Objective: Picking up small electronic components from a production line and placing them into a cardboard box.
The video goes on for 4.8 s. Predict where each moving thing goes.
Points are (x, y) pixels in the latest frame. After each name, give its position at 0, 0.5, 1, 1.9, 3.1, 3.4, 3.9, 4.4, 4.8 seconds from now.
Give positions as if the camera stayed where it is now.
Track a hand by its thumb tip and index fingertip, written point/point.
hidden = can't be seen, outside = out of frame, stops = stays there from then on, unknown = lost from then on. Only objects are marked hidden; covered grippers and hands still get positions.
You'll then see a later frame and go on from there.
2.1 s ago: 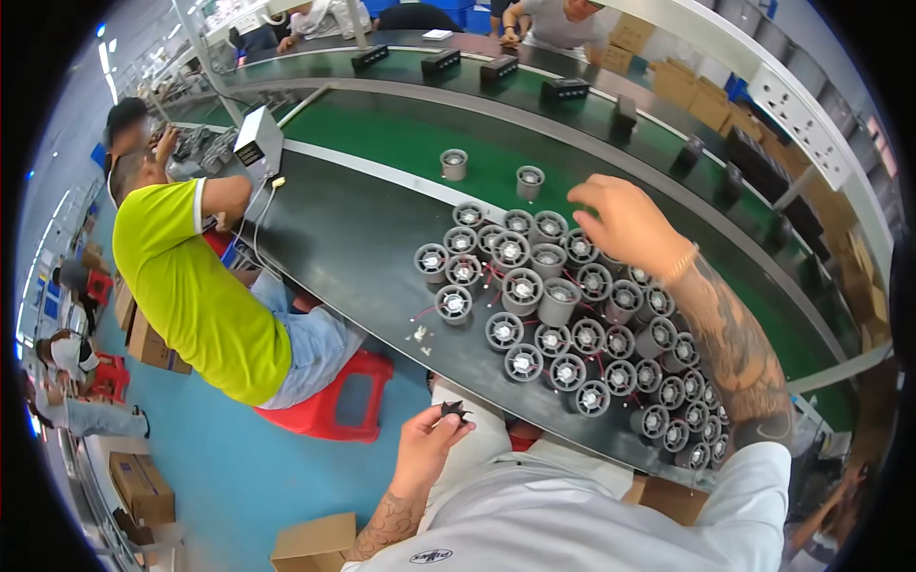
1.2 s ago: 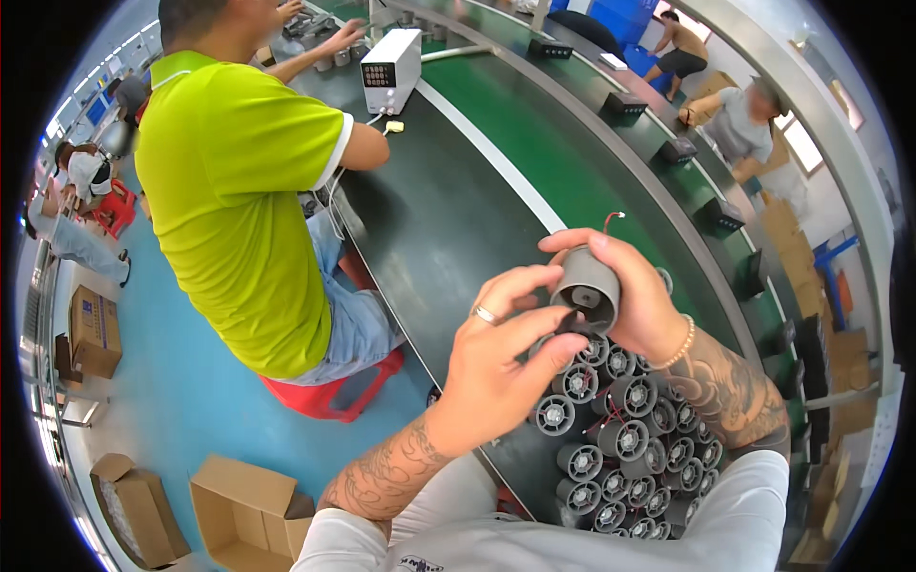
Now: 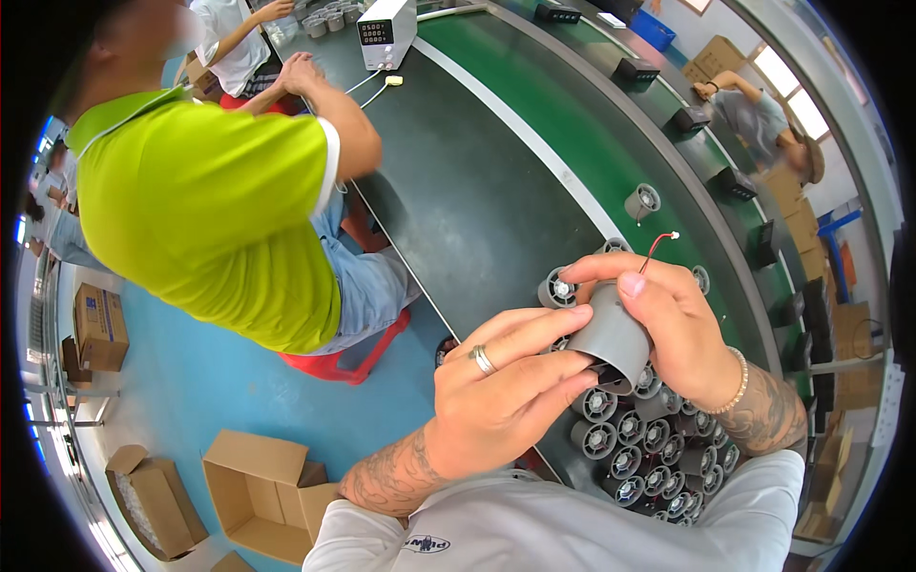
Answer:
grey cylindrical motor housing: (613, 336) (563, 284) (564, 275) (480, 150) (477, 393) (581, 538) (615, 559) (581, 552) (549, 558)
grey cylindrical motor housing: (643, 202) (643, 202) (643, 202) (576, 157) (546, 531) (548, 552) (523, 552) (503, 551) (489, 550)
open cardboard box: outside outside outside outside outside outside outside (548, 568) (555, 566)
left hand: (584, 377)/(575, 355) (577, 351)/(544, 322) (597, 314)/(563, 262) (506, 177)/(499, 144) (491, 419)/(493, 376) (598, 523)/(587, 518) (629, 557)/(613, 557) (612, 559)/(592, 562) (560, 544)/(549, 552)
right hand: (623, 273)/(568, 285) (612, 254)/(569, 272) (596, 230)/(560, 265) (581, 162)/(587, 135) (611, 567)/(627, 527) outside/(576, 558) (510, 563)/(503, 566) (485, 540)/(481, 543) (515, 569)/(511, 566)

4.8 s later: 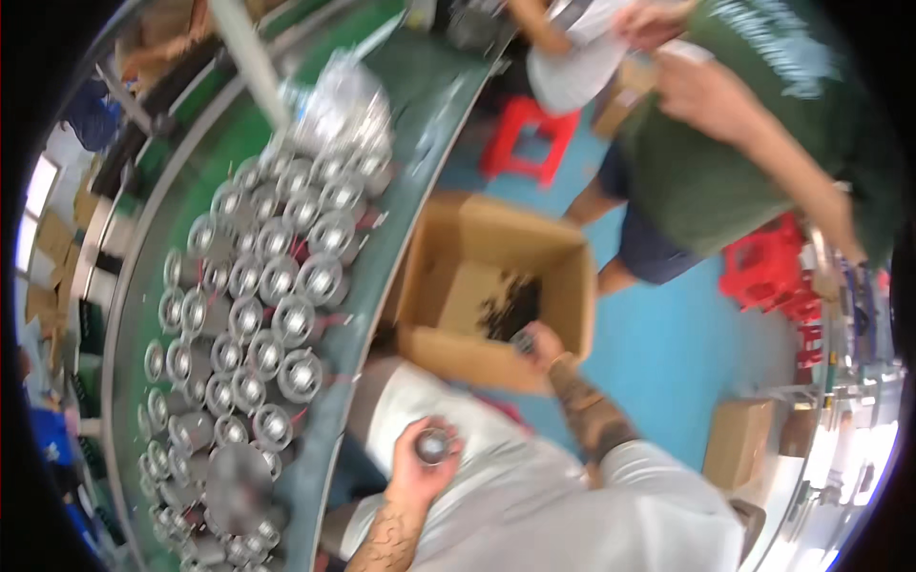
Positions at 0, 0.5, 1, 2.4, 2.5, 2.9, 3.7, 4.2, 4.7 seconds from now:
grey cylindrical motor housing: (432, 446) (441, 395) (443, 402) (434, 408) (433, 408) (433, 406) (432, 381) (480, 312) (468, 322)
grey cylindrical motor housing: (524, 342) (500, 339) (502, 368) (507, 349) (505, 349) (502, 345) (491, 318) (508, 276) (471, 294)
left hand: (416, 420)/(433, 426) (427, 381)/(444, 385) (424, 386)/(442, 388) (417, 387)/(437, 388) (416, 387)/(436, 388) (415, 385)/(435, 386) (422, 392)/(430, 378) (502, 339)/(463, 307) (473, 366)/(444, 326)
right hand: (522, 330)/(520, 339) (502, 313)/(496, 322) (480, 348)/(480, 360) (494, 332)/(499, 349) (493, 330)/(498, 347) (499, 321)/(497, 339) (501, 297)/(487, 302) (529, 261)/(471, 275) (502, 273)/(448, 310)

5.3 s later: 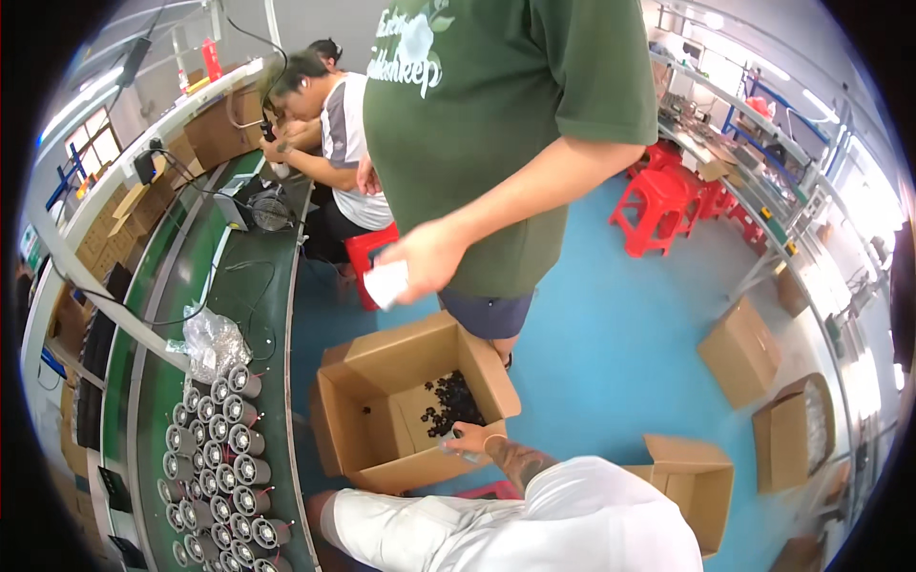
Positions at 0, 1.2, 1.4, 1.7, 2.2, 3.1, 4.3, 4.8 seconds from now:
grey cylindrical motor housing: (461, 449) hidden hidden (367, 443) stops
grey cylindrical motor housing: (454, 436) hidden hidden hidden (388, 480) hidden hidden hidden
open cardboard box: (412, 403) (397, 391) stops
left hand: outside (301, 491)/(298, 470) (302, 522)/(261, 499) (300, 533)/(254, 481) (298, 511)/(294, 482) (312, 543)/(286, 528) (182, 442)/(167, 433) (168, 439)/(155, 423)
right hand: (444, 445)/(454, 439) (389, 454)/(398, 450) (373, 457)/(383, 450) (374, 461)/(387, 451) (393, 476)/(395, 472) (287, 401)/(263, 382) (399, 362)/(399, 340) (470, 385)/(472, 382)

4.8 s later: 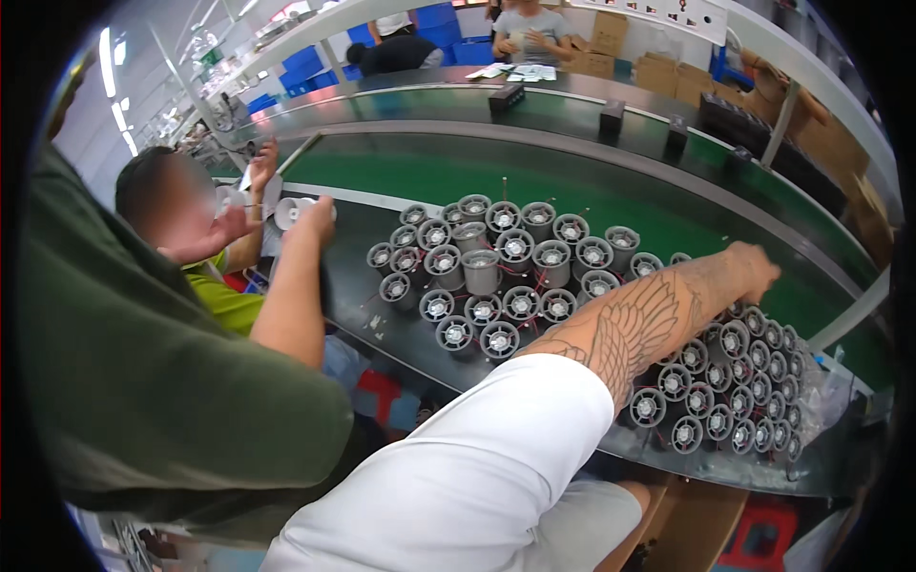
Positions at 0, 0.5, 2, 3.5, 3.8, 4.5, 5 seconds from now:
grey cylindrical motor housing: hidden (790, 534) (615, 475) hidden hidden hidden hidden
bunch of grey motor housings: hidden hidden hidden (777, 411) (777, 411) (765, 413) (772, 442)
left hand: (758, 296)/(770, 280) (764, 553)/(794, 541) (614, 481)/(626, 478) (672, 491)/(712, 475) (731, 443)/(763, 399) (729, 422)/(751, 400) (715, 430)/(738, 414)
right hand: outside (659, 553)/(661, 557) (612, 494)/(610, 496) (721, 508)/(739, 502) (746, 435)/(777, 391) (738, 425)/(770, 400) (756, 443)/(784, 438)

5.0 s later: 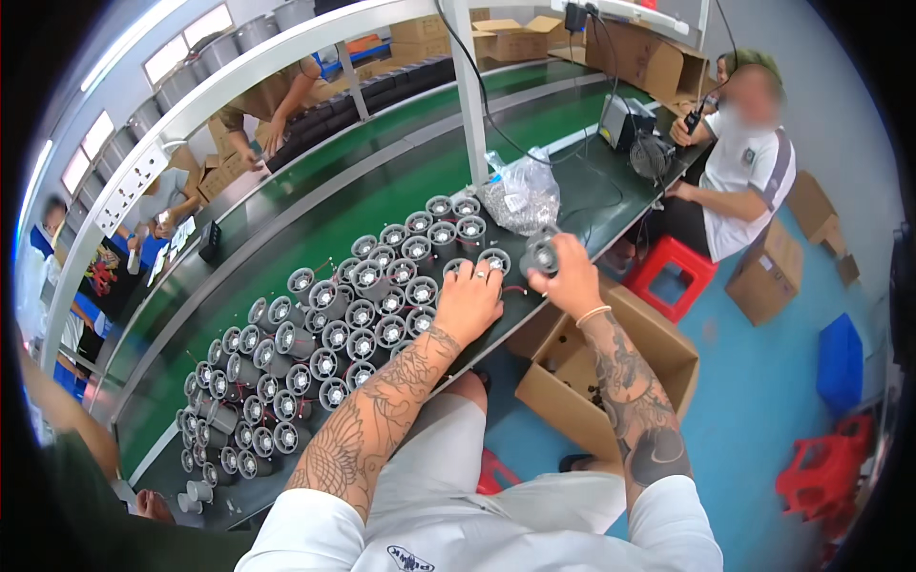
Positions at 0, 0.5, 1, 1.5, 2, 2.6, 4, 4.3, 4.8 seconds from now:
bunch of grey motor housings: (542, 256) (617, 361) (634, 418) (630, 409) (631, 412) (589, 376) (567, 389) hidden hidden
bunch of grey motor housings: (479, 267) (498, 266) (531, 274) (513, 262) (642, 274) (572, 353) (562, 369) hidden hidden
left hand: (497, 305)/(495, 277) (497, 295)/(495, 272) (499, 286)/(504, 271) (500, 274)/(501, 257) (616, 295)/(626, 282) (567, 364)/(570, 358) (541, 387)/(544, 381) (571, 373)/(573, 368) (517, 328)/(515, 303)
right hand: (536, 271)/(552, 241) (626, 364)/(625, 356) (645, 420)/(639, 415) (646, 411)/(639, 406) (644, 414)/(640, 407) (585, 382)/(597, 373) (565, 406)/(567, 413) (590, 396)/(592, 394) (558, 355)/(573, 331)

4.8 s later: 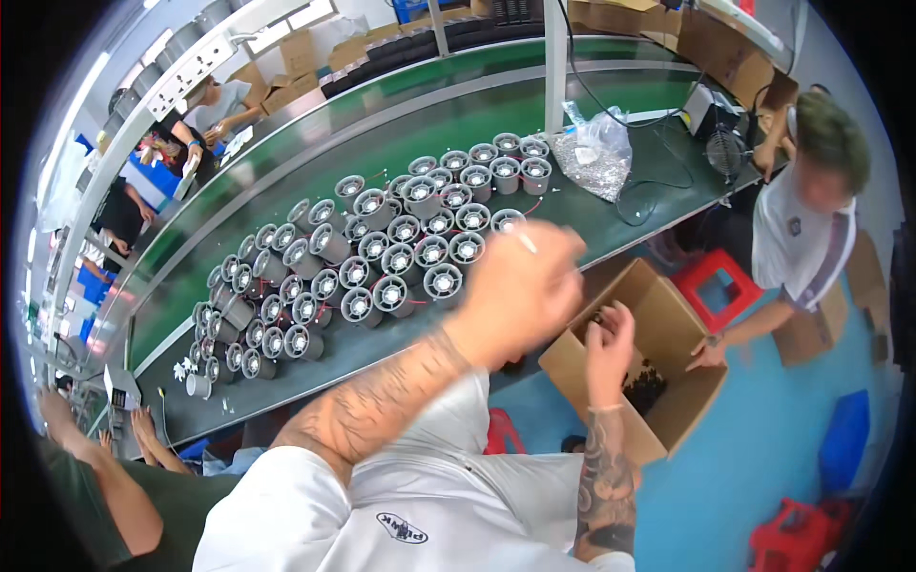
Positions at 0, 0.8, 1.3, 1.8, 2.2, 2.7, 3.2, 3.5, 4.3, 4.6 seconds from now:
grey cylindrical motor housing: (535, 174) (538, 176) (542, 184) (546, 189) (546, 189) (546, 194) (548, 194) (550, 192) (553, 195) (577, 217)
grey cylindrical motor housing: (508, 226) (535, 229) (538, 232) (540, 234) (539, 232) (541, 233) (540, 230) (540, 230) (542, 231) (554, 238)
left hand: (564, 277)/(568, 250) (520, 190)/(538, 146) (523, 203)/(547, 160) (532, 207)/(549, 172) (533, 207)/(549, 173) (534, 213)/(552, 177) (536, 213)/(553, 180) (538, 211)/(558, 179) (543, 211)/(561, 177) (562, 234)/(583, 203)
right hand: (595, 326)/(616, 304) (496, 250)/(506, 228) (502, 246)/(514, 232) (508, 248)/(518, 231) (508, 249)/(520, 232) (509, 246)/(521, 233) (510, 246)/(520, 232) (511, 247)/(521, 232) (512, 245)/(525, 231) (528, 251)/(546, 233)

